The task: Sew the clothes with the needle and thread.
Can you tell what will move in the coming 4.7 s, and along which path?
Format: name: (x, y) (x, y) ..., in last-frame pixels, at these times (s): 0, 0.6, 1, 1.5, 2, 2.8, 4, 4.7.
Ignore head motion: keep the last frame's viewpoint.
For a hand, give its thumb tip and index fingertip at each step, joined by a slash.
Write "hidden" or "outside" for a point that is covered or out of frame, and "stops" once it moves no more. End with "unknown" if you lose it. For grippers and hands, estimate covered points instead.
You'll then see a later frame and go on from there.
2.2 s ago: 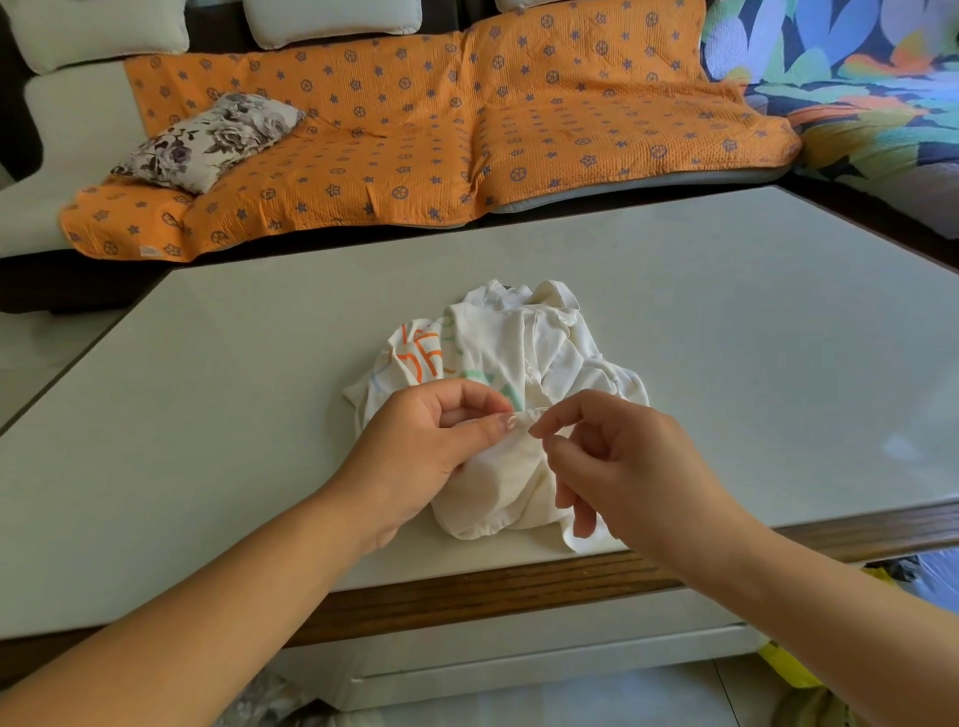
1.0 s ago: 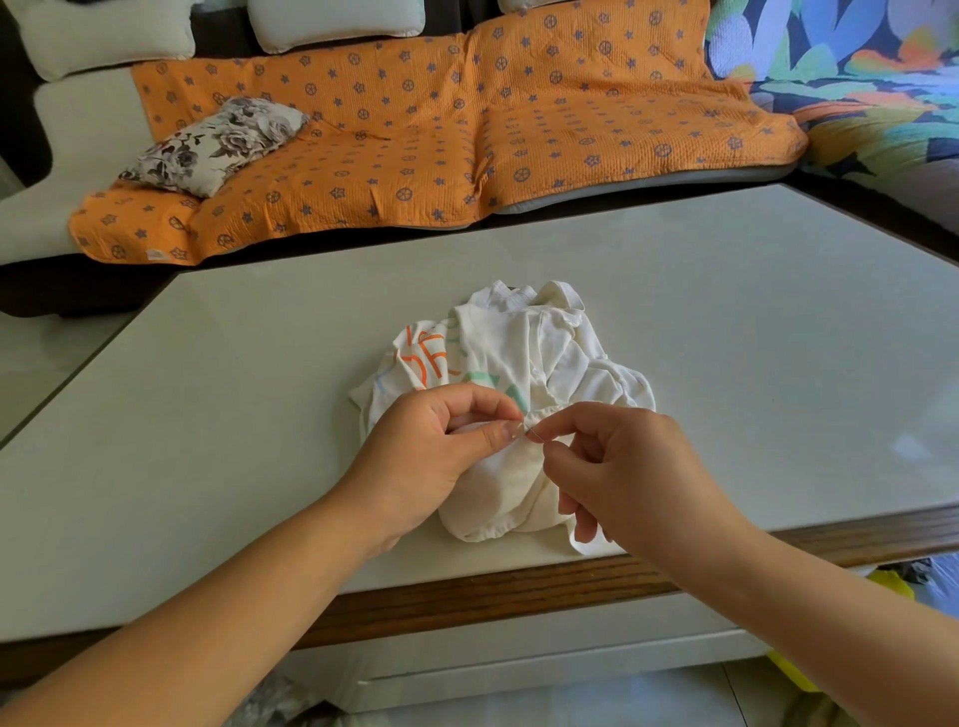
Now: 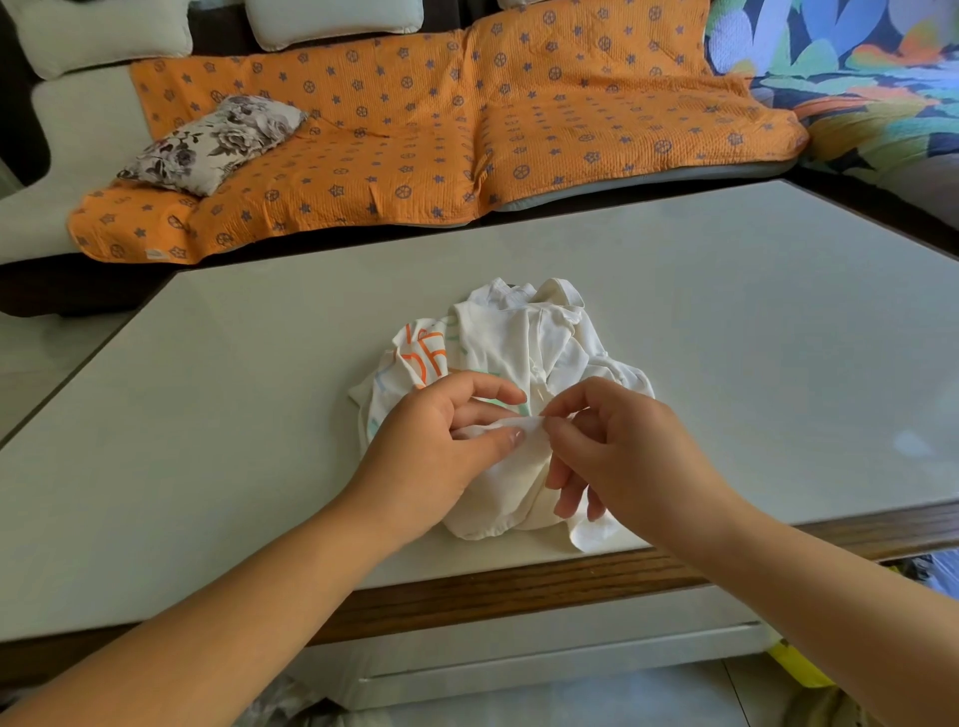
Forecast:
sewing needle with white thread: (539, 415) (540, 400) (522, 420) (521, 418) (519, 419) hidden (652, 303) (532, 431)
left hand: (525, 427)/(528, 401) (516, 415)/(522, 410) (514, 415)/(517, 413) (514, 415)/(517, 409) (514, 416)/(515, 410) (526, 435)/(545, 426) (532, 448)/(541, 441) (518, 433)/(534, 431)
right hand: (557, 421)/(543, 426) (564, 417)/(540, 409) (555, 438)/(520, 426) (553, 436)/(522, 428) (549, 435)/(517, 424) (535, 420)/(520, 420) (656, 316)/(638, 322) (569, 438)/(533, 434)

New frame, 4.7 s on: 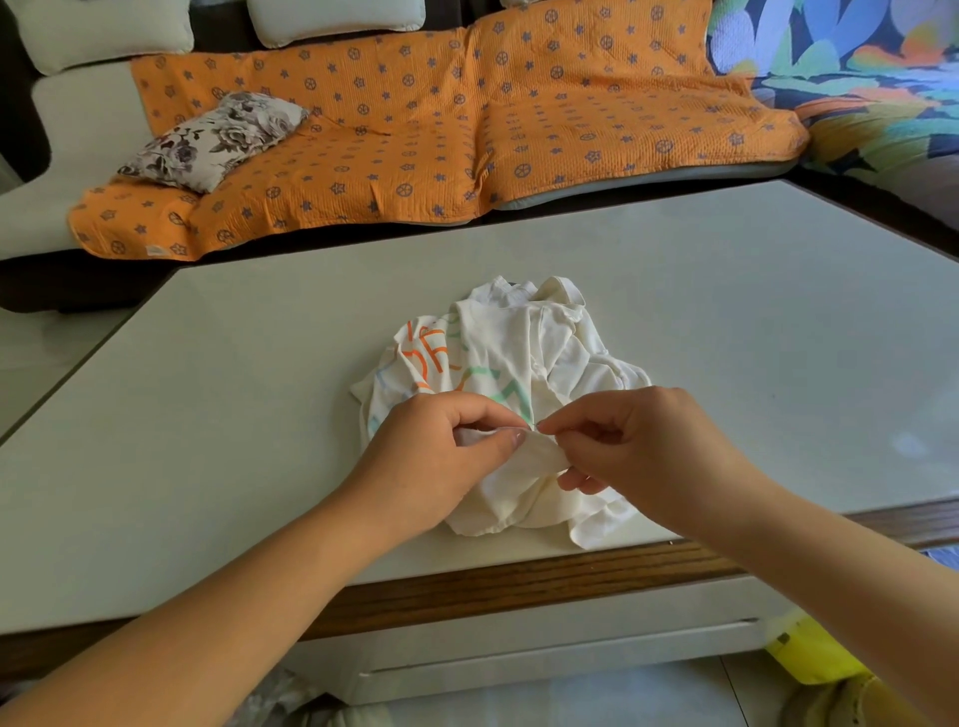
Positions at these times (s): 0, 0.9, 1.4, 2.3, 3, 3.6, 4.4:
sewing needle with white thread: (533, 427) (534, 440) (525, 429) (656, 302) (627, 332) (550, 410) (524, 434)
left hand: (520, 430)/(535, 427) (526, 444)/(531, 437) (528, 440)/(525, 436) (525, 440)/(533, 438) (524, 445)/(533, 444) (517, 440)/(517, 441) (521, 423)/(521, 422)
right hand: (570, 434)/(535, 431) (550, 445)/(530, 449) (539, 438)/(522, 440) (644, 320)/(642, 323) (636, 333)/(633, 341) (563, 427)/(561, 438) (556, 448)/(530, 444)

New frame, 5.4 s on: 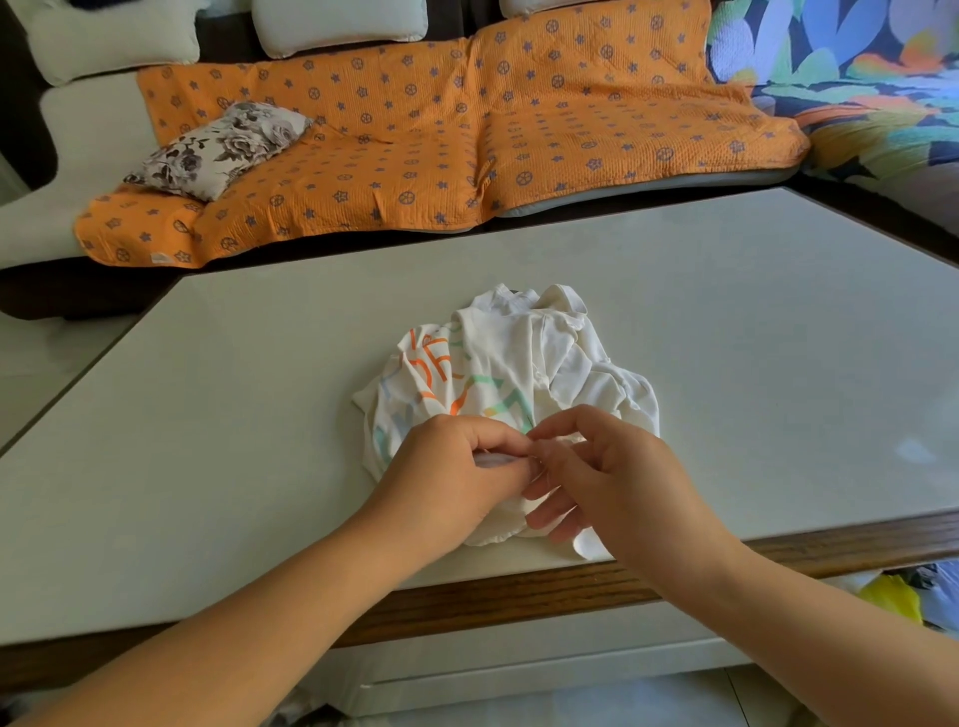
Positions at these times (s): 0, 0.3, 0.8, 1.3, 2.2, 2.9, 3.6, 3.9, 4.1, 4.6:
sewing needle with white thread: (554, 412) (561, 403) (663, 289) (694, 259) hidden (752, 281) (621, 362) (559, 399) (542, 422) (537, 447)
left hand: (538, 461)/(550, 455) (545, 463)/(553, 458) (538, 456)/(549, 450) (536, 458)/(543, 454) (486, 397)/(495, 400) (519, 438)/(527, 437) (543, 434)/(551, 431) (524, 445)/(525, 442) stops
right hand: (545, 443)/(528, 446) (581, 400)/(566, 411) (653, 311)/(648, 307) (683, 280)/(678, 285) (575, 430)/(562, 439) (738, 299)/(732, 295) (564, 403)/(555, 418) (574, 408)/(558, 412) (568, 431)/(542, 433) (569, 444)/(540, 451)

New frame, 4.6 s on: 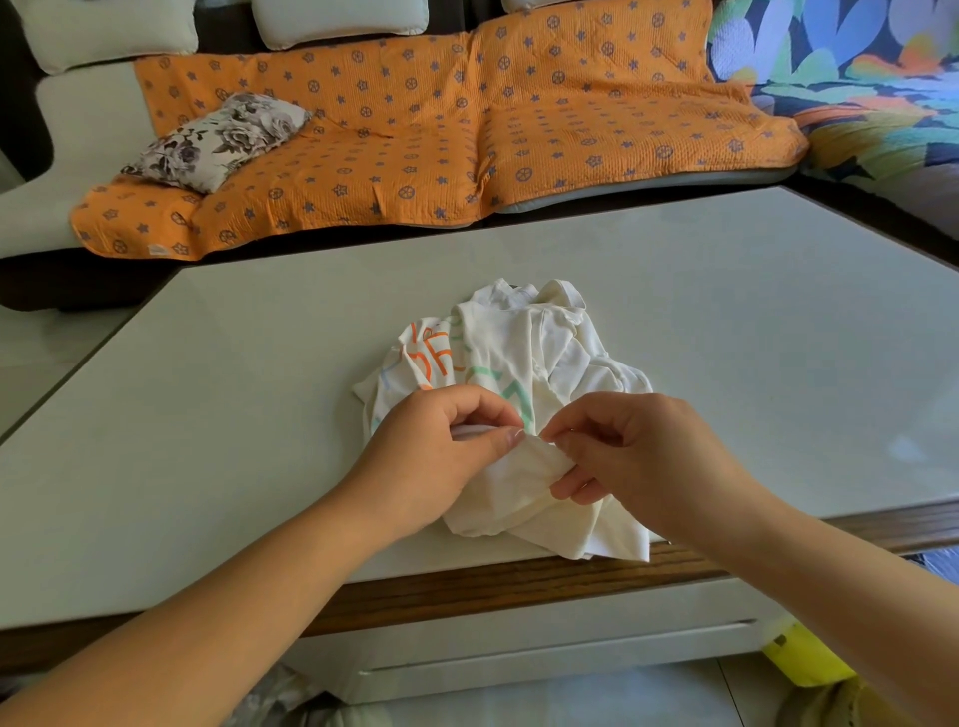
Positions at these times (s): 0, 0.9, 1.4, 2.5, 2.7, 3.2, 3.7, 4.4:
sewing needle with white thread: (536, 436) (523, 428) (524, 421) (531, 422) (531, 421) (532, 422) (527, 429) hidden
left hand: (519, 431)/(523, 430) (519, 425)/(524, 426) (512, 415)/(526, 422) (511, 413)/(521, 419) (510, 411)/(520, 417) (511, 409)/(518, 415) (513, 416)/(523, 422) (528, 436)/(539, 438)
right hand: (569, 434)/(540, 440) (537, 436)/(526, 441) (556, 435)/(526, 436) (562, 430)/(535, 437) (561, 430)/(537, 436) (561, 432)/(540, 435) (554, 435)/(532, 441) (541, 431)/(521, 415)

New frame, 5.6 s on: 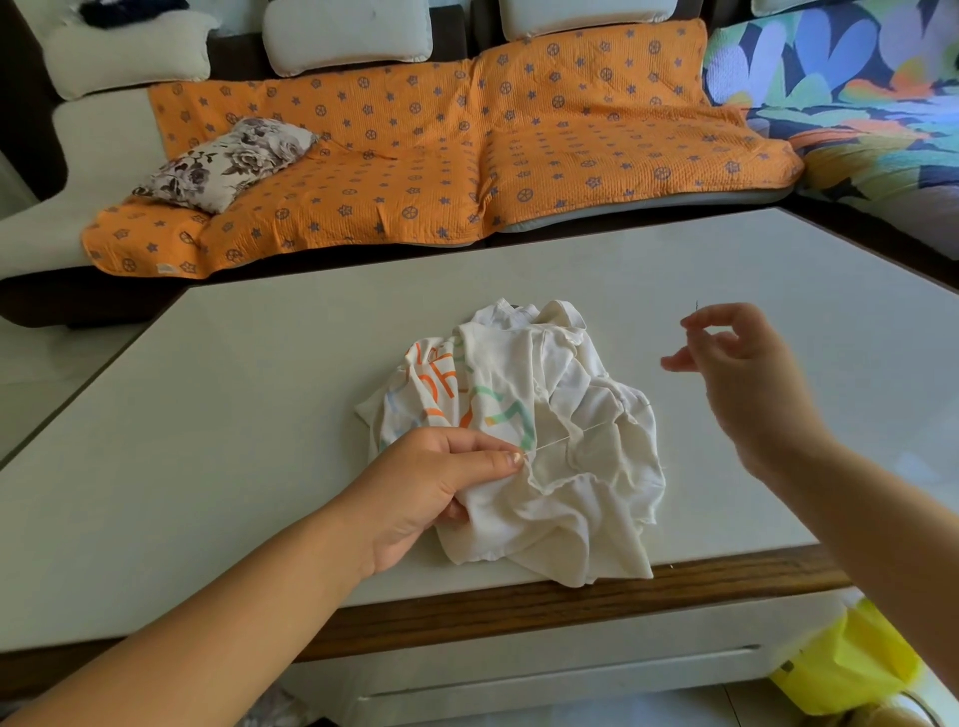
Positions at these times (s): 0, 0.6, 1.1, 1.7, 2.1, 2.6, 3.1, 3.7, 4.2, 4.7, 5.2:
sewing needle with white thread: (697, 309) (537, 452) (562, 420) (524, 448) (523, 449) (539, 442) (593, 387) (658, 321) (647, 328) (537, 436) (534, 453)
left hand: (518, 459)/(530, 460) (528, 444)/(534, 445) (521, 447)/(521, 445) (519, 440)/(523, 441) (520, 444)/(520, 445) (532, 447)/(530, 438) (534, 462)/(545, 458) (531, 455)/(540, 448) (525, 458)/(535, 455) (513, 457)/(522, 456) (511, 447)/(520, 449)
right hand: (701, 326)/(688, 324) (548, 452)/(542, 465) (576, 425)/(567, 432) (553, 459)/(525, 454) (550, 458)/(523, 457) (550, 443)/(544, 456) (536, 440)/(528, 451) (646, 331)/(645, 329) (651, 331)/(646, 337) (570, 444)/(541, 446) (560, 452)/(539, 459)

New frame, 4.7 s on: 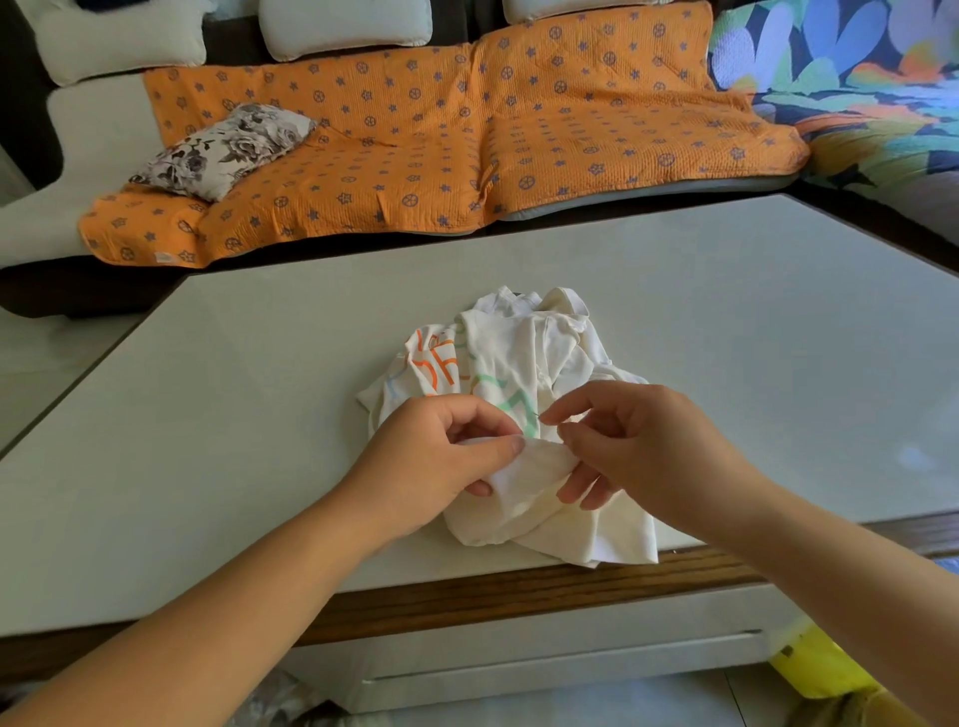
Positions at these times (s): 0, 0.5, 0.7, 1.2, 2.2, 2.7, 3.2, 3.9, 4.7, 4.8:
sewing needle with white thread: (541, 421) (538, 439) (539, 440) (528, 439) (634, 324) (726, 288) (582, 344) (524, 433) (531, 429) hidden
left hand: (517, 443)/(525, 441) (515, 433)/(524, 434) (515, 435)/(524, 436) (523, 439)/(526, 438) (525, 448)/(532, 443) (509, 431)/(517, 434) (516, 428)/(522, 426) (511, 424)/(520, 421) (525, 435)/(534, 425) (528, 444)/(541, 432)
right hand: (574, 430)/(545, 431) (564, 437)/(543, 445) (564, 439)/(543, 449) (539, 449)/(528, 452) (624, 337)/(614, 332) (716, 304)/(701, 300) (599, 364)/(581, 366) (543, 442)/(526, 449) (534, 429)/(539, 443) (533, 427)/(537, 425)

